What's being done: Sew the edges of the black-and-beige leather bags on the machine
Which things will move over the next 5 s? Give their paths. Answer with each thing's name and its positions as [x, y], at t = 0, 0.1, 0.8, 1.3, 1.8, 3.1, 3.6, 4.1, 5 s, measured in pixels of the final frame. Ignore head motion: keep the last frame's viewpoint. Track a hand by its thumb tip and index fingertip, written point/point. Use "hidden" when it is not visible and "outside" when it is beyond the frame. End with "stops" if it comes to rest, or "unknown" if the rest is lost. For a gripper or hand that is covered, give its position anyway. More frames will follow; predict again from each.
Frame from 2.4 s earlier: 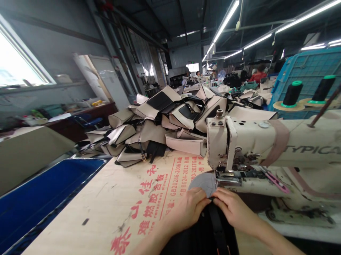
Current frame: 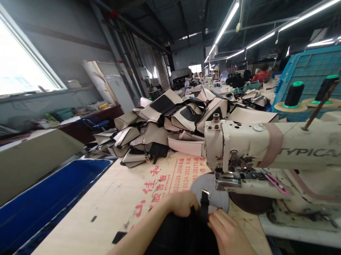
black-and-beige leather bag with buckle strap: [184, 234] [182, 238] [186, 249] [192, 236] [193, 237] [193, 189] [187, 189] [180, 190] [180, 190]
left hand: [188, 213]/[202, 219] [193, 219]/[209, 214] [210, 219]/[211, 208] [203, 204]/[207, 206] [202, 204]/[203, 210] unknown
right hand: [216, 222]/[208, 223] [216, 221]/[209, 222] [217, 217]/[210, 211] [211, 207]/[207, 206] [207, 208]/[203, 209] [217, 180]/[210, 186] [217, 181]/[209, 181] [216, 184]/[212, 185] unknown

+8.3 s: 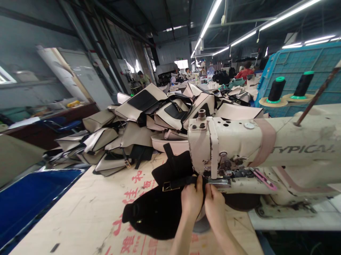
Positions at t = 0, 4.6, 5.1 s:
black-and-beige leather bag with buckle strap: [164, 202] [164, 194] [137, 193]
left hand: [198, 178]/[201, 182] [197, 178]/[199, 179] [162, 182]/[163, 180]

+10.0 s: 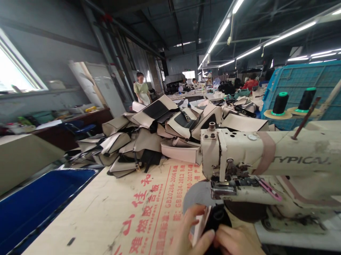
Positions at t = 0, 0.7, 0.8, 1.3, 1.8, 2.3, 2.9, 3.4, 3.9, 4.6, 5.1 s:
black-and-beige leather bag with buckle strap: [212, 230] outside outside [215, 245] [209, 251] [210, 252] [208, 249] [204, 243] [205, 244] [192, 222] [189, 214]
left hand: [204, 225]/[204, 208] [202, 240]/[213, 233] [207, 246]/[214, 234] [203, 231]/[210, 219] [198, 238]/[210, 225] [199, 232]/[200, 230] [195, 238]/[207, 221] [193, 225]/[202, 217] [196, 217]/[201, 218] [204, 184]/[204, 191] [208, 171]/[211, 172]
right hand: [223, 238]/[217, 247] [227, 237]/[213, 231] [227, 241]/[214, 231] [222, 229]/[218, 235] [217, 228]/[211, 227] [217, 232]/[214, 236] [214, 228]/[212, 231] [212, 222]/[202, 224] [209, 216]/[206, 222] [213, 202]/[206, 205] [214, 191]/[207, 193]

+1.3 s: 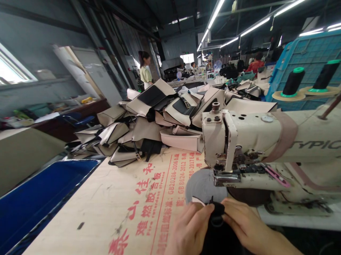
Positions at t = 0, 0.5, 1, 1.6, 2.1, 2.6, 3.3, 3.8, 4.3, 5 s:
black-and-beige leather bag with buckle strap: [217, 234] [211, 239] [212, 241] [210, 238] [206, 231] [207, 232] [193, 210] [190, 202] [180, 207] [182, 202]
left hand: [204, 220]/[212, 209] [199, 228]/[212, 215] [201, 221]/[202, 219] [196, 228]/[208, 211] [194, 214]/[203, 206] [197, 206]/[202, 206] [205, 172]/[205, 180] [209, 159]/[212, 159] [217, 178]/[205, 182] [210, 172]/[205, 185]
right hand: [225, 217]/[220, 222] [219, 215]/[213, 215] [220, 220]/[216, 224] [217, 217]/[214, 219] [214, 210]/[204, 212] [211, 204]/[208, 210] [215, 190]/[208, 192] [216, 180]/[208, 180] [217, 181]/[210, 184] [217, 177]/[210, 178]

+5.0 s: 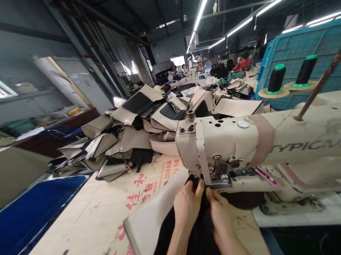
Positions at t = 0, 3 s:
black-and-beige leather bag with buckle strap: [170, 221] outside
left hand: [201, 182]/[196, 197] [197, 196]/[198, 190]
right hand: [207, 188]/[201, 189] [234, 225]/[235, 218]

